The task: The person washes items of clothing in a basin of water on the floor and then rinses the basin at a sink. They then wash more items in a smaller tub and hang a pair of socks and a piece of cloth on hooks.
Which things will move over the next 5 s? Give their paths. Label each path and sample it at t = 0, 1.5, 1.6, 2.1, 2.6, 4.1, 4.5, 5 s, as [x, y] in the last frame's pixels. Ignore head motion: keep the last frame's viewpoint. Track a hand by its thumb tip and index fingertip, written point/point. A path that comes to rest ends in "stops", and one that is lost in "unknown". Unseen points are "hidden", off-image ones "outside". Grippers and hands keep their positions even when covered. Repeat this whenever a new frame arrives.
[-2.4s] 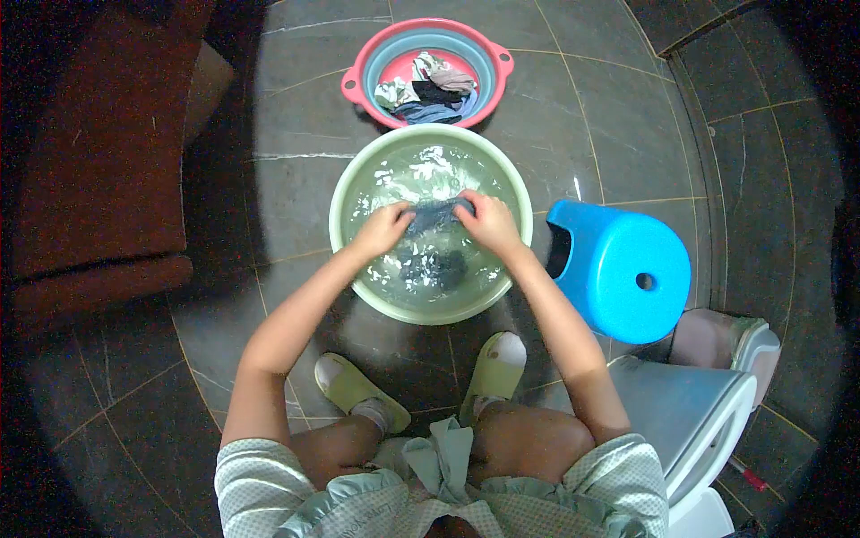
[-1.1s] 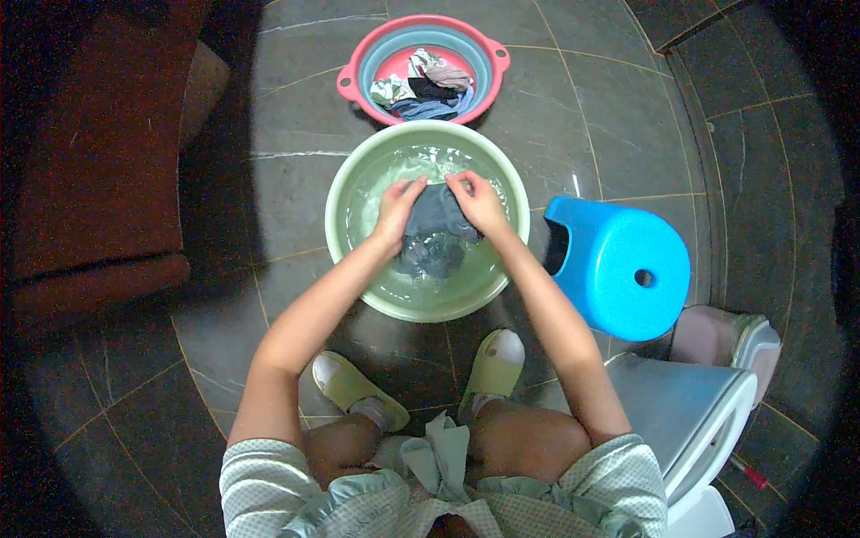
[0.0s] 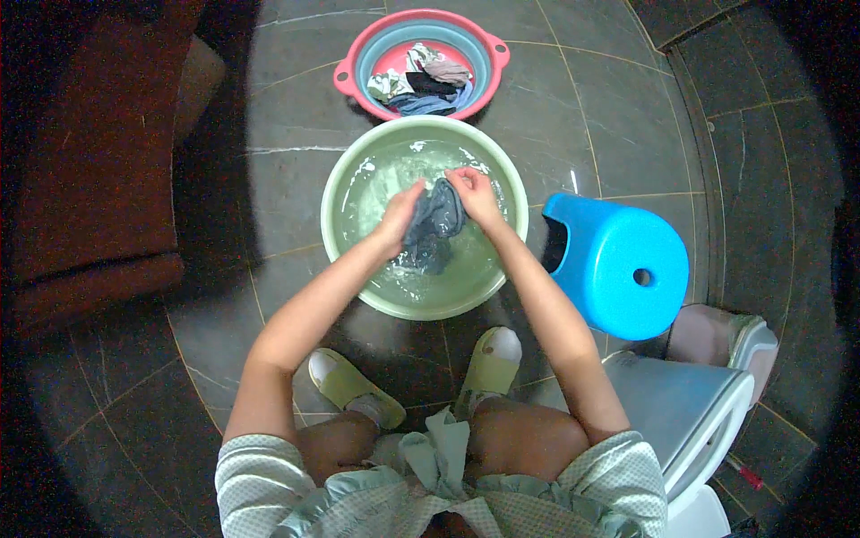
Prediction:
blue-gray sock: [438, 210] [419, 170] stops
blue-gray sock: [423, 256] [408, 261] [408, 262] [418, 252] [424, 222] [429, 219] [422, 221] [423, 232]
left hand: [418, 181]/[433, 196] [384, 228]/[376, 211] [386, 235]/[382, 219] [395, 247]/[405, 245] [404, 204]/[393, 202] [403, 229]/[402, 217] [400, 202]/[385, 201] [414, 196]/[413, 199]
right hand: [444, 174]/[446, 180] [441, 228]/[442, 212] [435, 241]/[435, 225] [433, 245]/[436, 235] [448, 213]/[463, 202] [456, 224]/[456, 209] [444, 203]/[457, 199] [415, 204]/[419, 207]

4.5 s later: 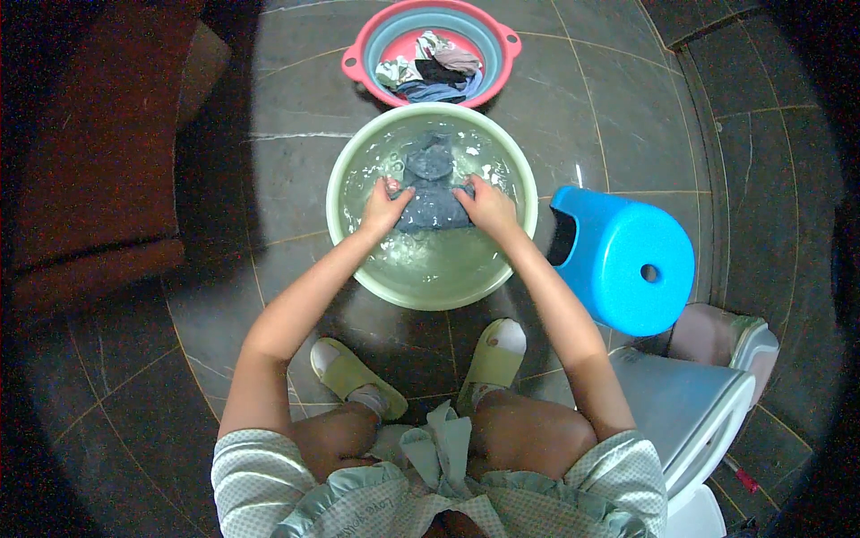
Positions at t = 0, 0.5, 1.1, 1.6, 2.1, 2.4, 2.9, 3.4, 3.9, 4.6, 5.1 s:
blue-gray sock: [429, 159] [429, 159] [435, 160] [430, 187] [431, 182] [436, 193] [413, 198] [440, 198] [435, 199] [450, 195] [433, 199]
blue-gray sock: [433, 208] [434, 219] [432, 205] [435, 204] [430, 190] [435, 199] [413, 202] [438, 205] [432, 204] [451, 198] [433, 203]
left hand: [409, 189]/[395, 188] [425, 183]/[424, 186] [405, 209]/[396, 205] [430, 204]/[428, 196] [404, 184]/[395, 176] [403, 194]/[397, 176] [393, 181]/[394, 185] [430, 162]/[440, 172] [421, 169]/[434, 182] [417, 200]/[424, 188] [405, 192]/[395, 181]
right hand: [455, 191]/[468, 188] [426, 191]/[431, 195] [441, 168]/[444, 150] [430, 160]/[431, 150] [443, 159]/[453, 146] [450, 182]/[470, 180] [444, 184]/[460, 179] [437, 173]/[445, 180] [447, 161]/[460, 166] [475, 202]/[468, 179] [455, 188]/[464, 181]

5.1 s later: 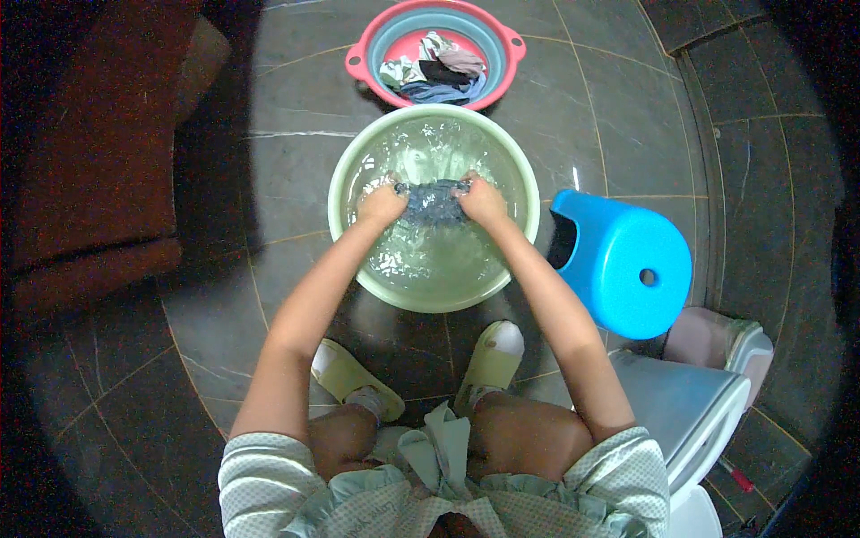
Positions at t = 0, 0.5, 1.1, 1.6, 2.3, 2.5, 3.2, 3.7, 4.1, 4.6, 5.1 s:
blue-gray sock: [434, 200] [435, 201] [438, 200] [435, 208] [442, 214] [444, 244] [465, 235] [438, 208] [463, 221] [474, 216] [474, 229]
blue-gray sock: [434, 204] [434, 207] [438, 204] [435, 210] [441, 218] [441, 247] [465, 235] [436, 212] [462, 224] [474, 216] [474, 229]
left hand: [406, 192]/[396, 181] [426, 162]/[439, 172] [435, 231]/[425, 166] [433, 239]/[440, 199] [456, 225]/[459, 236] [477, 239]/[485, 250] [444, 232]/[485, 204] [448, 247]/[457, 234] [479, 256]/[499, 251] [450, 216]/[482, 193] [458, 232]/[478, 209]
right hand: [456, 190]/[466, 183] [437, 174]/[448, 181] [460, 217]/[457, 169] [447, 216]/[449, 200] [478, 213]/[445, 177] [467, 219]/[448, 204] [456, 259]/[477, 258] [472, 203]/[455, 175] [469, 204]/[463, 197] [463, 244]/[471, 241] [456, 257]/[468, 253]

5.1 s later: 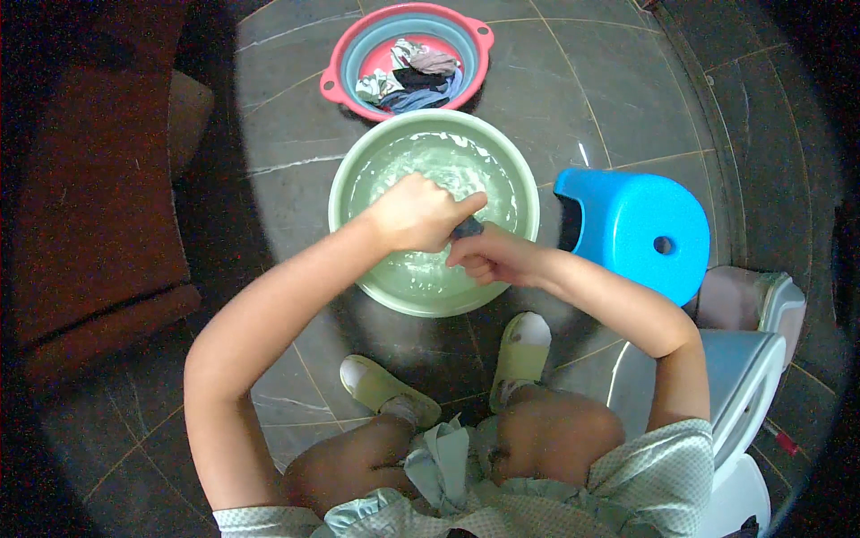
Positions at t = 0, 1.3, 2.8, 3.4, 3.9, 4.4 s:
blue-gray sock: [466, 229] [458, 252] [450, 220] [440, 223] [423, 242] [438, 245]
blue-gray sock: [466, 229] [458, 252] [450, 220] [440, 223] [423, 242] [438, 245]
left hand: [452, 235]/[467, 208] [476, 271]/[485, 262] [443, 214]/[471, 190] [438, 230]/[434, 212] [426, 260]/[436, 259] [446, 272]/[452, 239]
right hand: [454, 260]/[465, 253] [458, 228]/[458, 221] [442, 249]/[449, 243] [457, 243]/[455, 220] [437, 214]/[405, 201] [458, 228]/[454, 217]

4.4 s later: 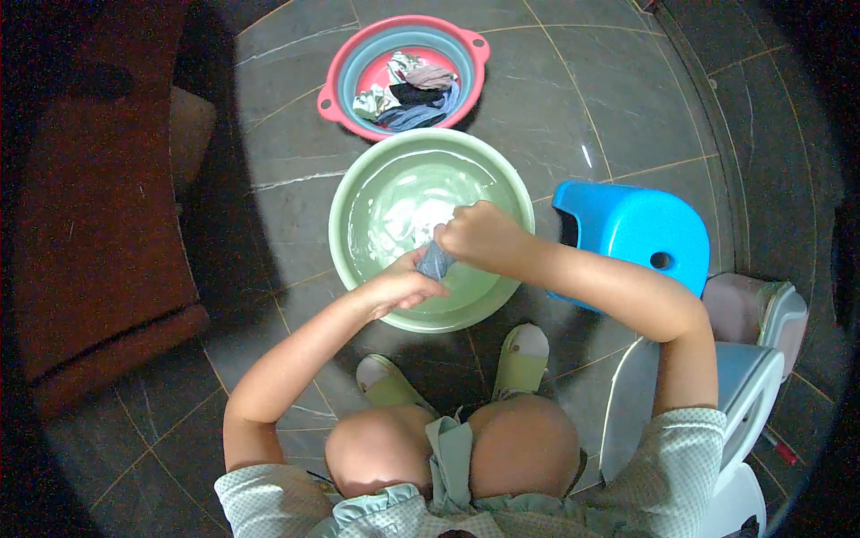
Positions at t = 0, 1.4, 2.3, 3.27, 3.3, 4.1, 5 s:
blue-gray sock: [435, 260] [440, 286] [429, 184] [374, 104] [374, 104] [374, 104] hidden
blue-gray sock: [435, 260] [440, 286] [429, 184] [374, 104] [374, 104] [374, 104] hidden
left hand: [441, 290]/[447, 257] [441, 280]/[457, 254] [409, 194]/[405, 142] [338, 242]/[338, 254] [338, 241]/[337, 255] [323, 264]/[330, 282] unknown
right hand: [452, 247]/[448, 236] [428, 327]/[443, 319] [430, 199]/[440, 173] [522, 231]/[531, 215] [521, 230]/[529, 215] [528, 245]/[538, 215] unknown

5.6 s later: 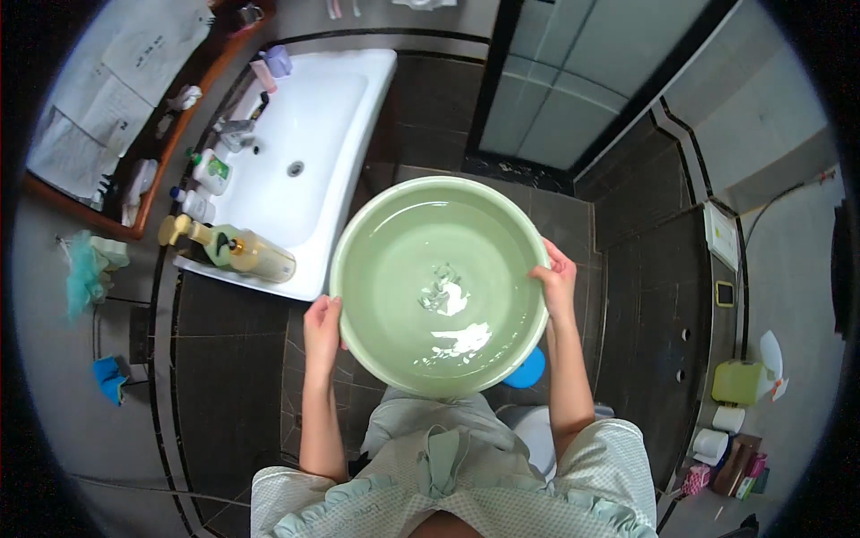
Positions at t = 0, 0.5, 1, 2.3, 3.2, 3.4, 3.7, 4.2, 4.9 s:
light green plastic basin: [439, 286] [369, 186] [325, 139] [330, 100] [294, 60] [298, 54] [308, 77] [294, 128] [284, 145]
left hand: [336, 296]/[344, 313] [309, 245]/[304, 247] [296, 218]/[291, 220] [333, 177]/[336, 181] [351, 121]/[356, 125] [344, 127]/[350, 128] [331, 148]/[335, 150] [299, 188]/[296, 192] [296, 195]/[290, 195]
right hand: [534, 273]/[533, 235] [464, 158]/[450, 132] [387, 94]/[370, 83] [352, 44]/[340, 47] [250, 31]/[243, 29] [252, 22]/[236, 18] [303, 27]/[290, 22] [304, 87]/[292, 81] [227, 115]/[226, 115]

